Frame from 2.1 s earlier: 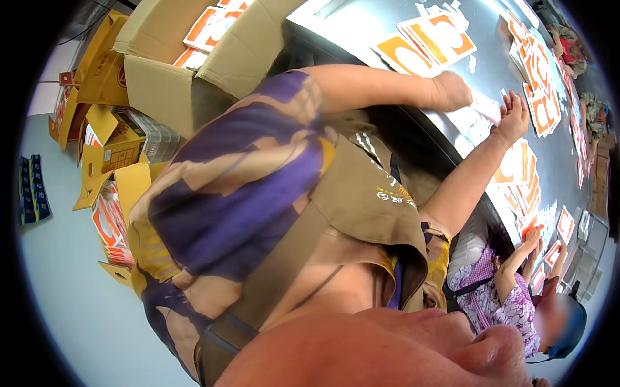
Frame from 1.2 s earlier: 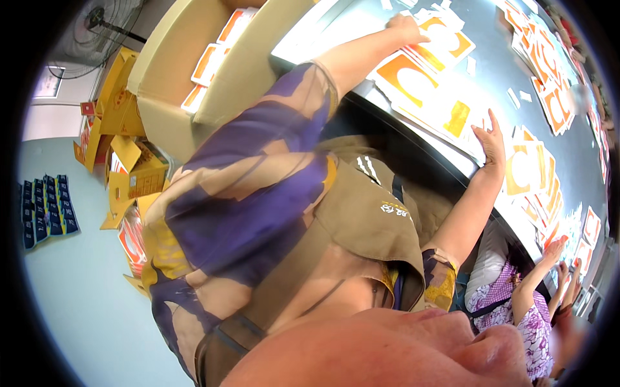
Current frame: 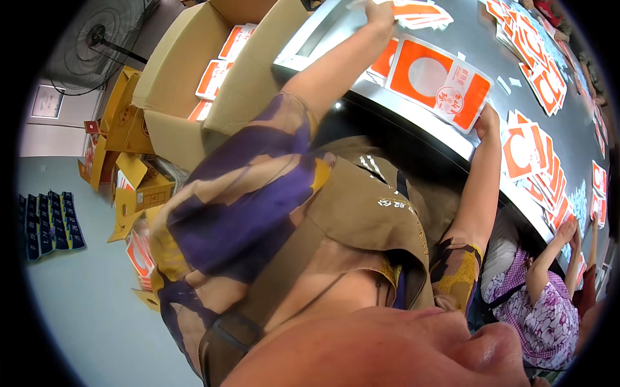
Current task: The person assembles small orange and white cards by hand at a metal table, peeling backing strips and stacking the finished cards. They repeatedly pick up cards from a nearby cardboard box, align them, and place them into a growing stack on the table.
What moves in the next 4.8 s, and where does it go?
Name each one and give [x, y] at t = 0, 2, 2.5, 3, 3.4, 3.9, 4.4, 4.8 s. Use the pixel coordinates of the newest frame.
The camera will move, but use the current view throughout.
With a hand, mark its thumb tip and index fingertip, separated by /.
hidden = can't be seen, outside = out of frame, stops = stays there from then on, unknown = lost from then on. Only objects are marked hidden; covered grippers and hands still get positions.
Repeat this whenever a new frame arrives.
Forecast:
stack of orange and white cards: [438, 82] [423, 92] [426, 98] [422, 99] [426, 98] [423, 95] [429, 101] [424, 100]
left hand: [392, 2]/[385, 0] [431, 78]/[421, 68] [455, 84]/[436, 92] [451, 86]/[444, 88] [459, 90]/[449, 92] [452, 84]/[443, 86] [447, 90]/[440, 94] [448, 91]/[442, 94]
right hand: [475, 99]/[469, 95] [469, 94]/[469, 96] [453, 94]/[459, 90] [438, 91]/[444, 88] [452, 94]/[450, 91] [448, 94]/[447, 89] [496, 115]/[502, 116] [484, 127]/[491, 132]

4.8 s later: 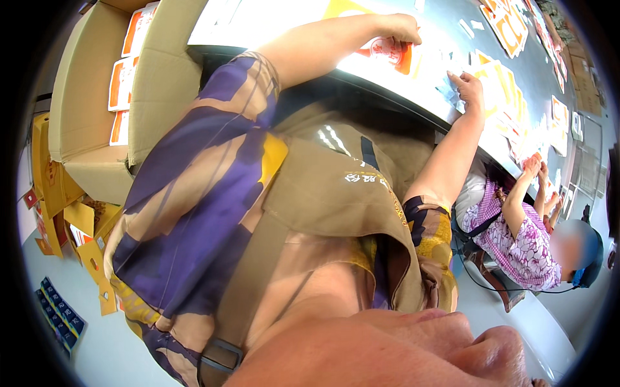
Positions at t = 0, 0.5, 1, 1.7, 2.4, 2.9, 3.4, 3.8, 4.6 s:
stack of orange and white cards: [387, 51] [389, 53] [390, 49] [377, 38] [375, 36] [381, 42] [372, 37] [364, 30] [372, 40]
small white sachet: hidden [466, 75] [421, 45] hidden hidden hidden hidden hidden hidden
left hand: [416, 42]/[407, 45] [418, 42]/[409, 46] [421, 32]/[408, 38] [426, 38]/[408, 41] [412, 23]/[401, 25] [423, 25]/[410, 31] [412, 26]/[401, 31] outside [410, 33]/[379, 24]
right hand: [450, 77]/[457, 81] [460, 73]/[463, 70] [420, 50]/[425, 51] [410, 38]/[418, 41] [409, 39]/[414, 38] [410, 35]/[409, 31] [405, 32]/[402, 33] [428, 39]/[422, 43] [436, 31]/[421, 37]

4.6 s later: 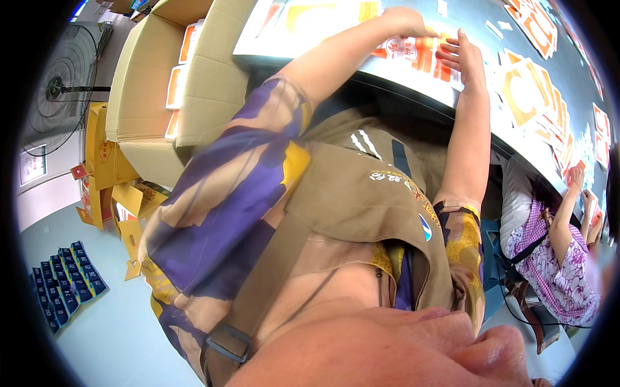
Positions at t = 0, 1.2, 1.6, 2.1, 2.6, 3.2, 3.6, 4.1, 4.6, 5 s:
stack of orange and white cards: [405, 49] [408, 49] [408, 53] [415, 57] [421, 58] [412, 53] [411, 50] [417, 59] [426, 62] [406, 55]
left hand: [438, 40]/[409, 34] [431, 43]/[425, 43] [431, 42]/[424, 44] [438, 46]/[427, 48] [446, 41]/[440, 47] [446, 30]/[430, 23] [413, 28]/[407, 23] [449, 51]/[427, 50] [448, 49]/[423, 51] [437, 41]/[427, 46]
right hand: [460, 33]/[449, 42] [443, 54]/[441, 56] [488, 69]/[493, 74] [496, 79]/[500, 81] [444, 50]/[451, 50] [439, 55]/[438, 54] [467, 50]/[463, 51] [472, 53]/[466, 57] [460, 52]/[457, 56] [437, 43]/[439, 48]

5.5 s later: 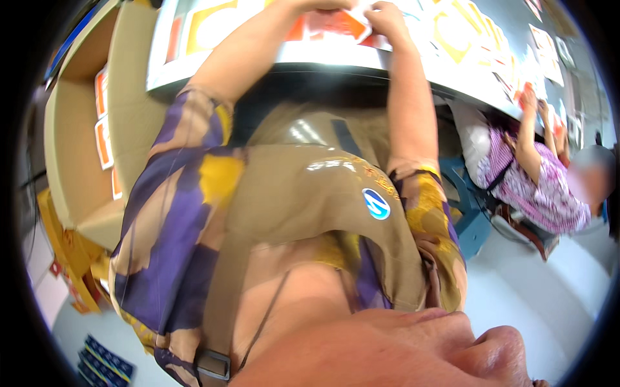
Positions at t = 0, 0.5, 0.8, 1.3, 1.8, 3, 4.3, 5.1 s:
small white sachet: hidden hidden hidden [417, 2] [368, 6] hidden hidden hidden
left hand: [352, 9]/[339, 11] [357, 10]/[350, 12] [356, 10]/[351, 12] [359, 10]/[347, 13] [358, 9]/[346, 15] [362, 4]/outside [374, 10]/[352, 10] [369, 15]/[351, 14]
right hand: [363, 13]/[368, 17] [402, 29]/[410, 27] [414, 22]/[417, 18] [418, 8]/[418, 6] [366, 12]/[372, 3] [355, 13]/[353, 12] [362, 17]/[362, 18] [431, 29]/[435, 30]

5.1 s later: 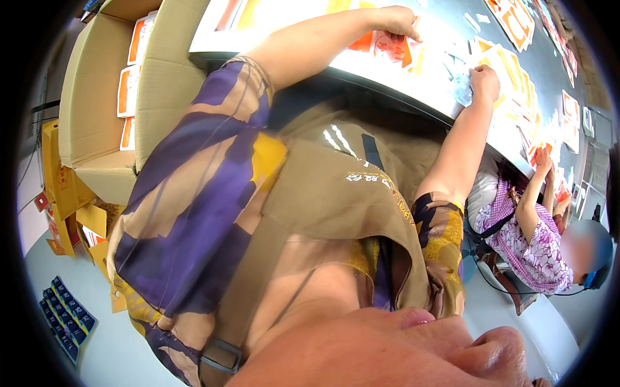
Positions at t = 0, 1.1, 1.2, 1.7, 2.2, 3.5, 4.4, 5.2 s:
left hand: [420, 42]/[404, 36] [422, 26]/[411, 34] [423, 30]/[410, 38] [402, 28]/[405, 29] [407, 37]/[398, 36] [412, 28]/[399, 33] [415, 29]/[397, 35] [408, 31]/[399, 36]
right hand: [472, 71]/[476, 72] [418, 31]/[428, 35] [412, 32]/[421, 32] [442, 47]/[438, 44] [435, 44]/[429, 48] [410, 37]/[407, 37] [416, 39]/[415, 45] [417, 30]/[420, 35]

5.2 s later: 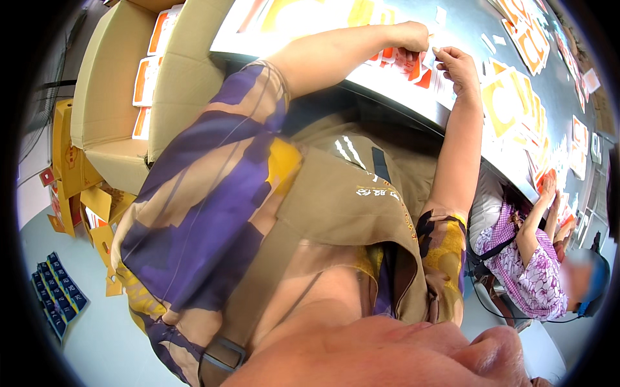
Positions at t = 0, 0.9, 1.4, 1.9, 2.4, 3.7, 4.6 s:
left hand: [426, 49]/[417, 54] [433, 49]/[423, 51] [420, 35]/[421, 33] [404, 31]/[402, 30] [407, 40]/[399, 44] [422, 45]/[414, 45] [428, 48]/[417, 50]
right hand: [435, 50]/[437, 54] [429, 55]/[428, 58] [448, 51]/[443, 57] [450, 50]/[444, 56] [443, 48]/[434, 47] [466, 73]/[469, 68] [457, 60]/[459, 57]

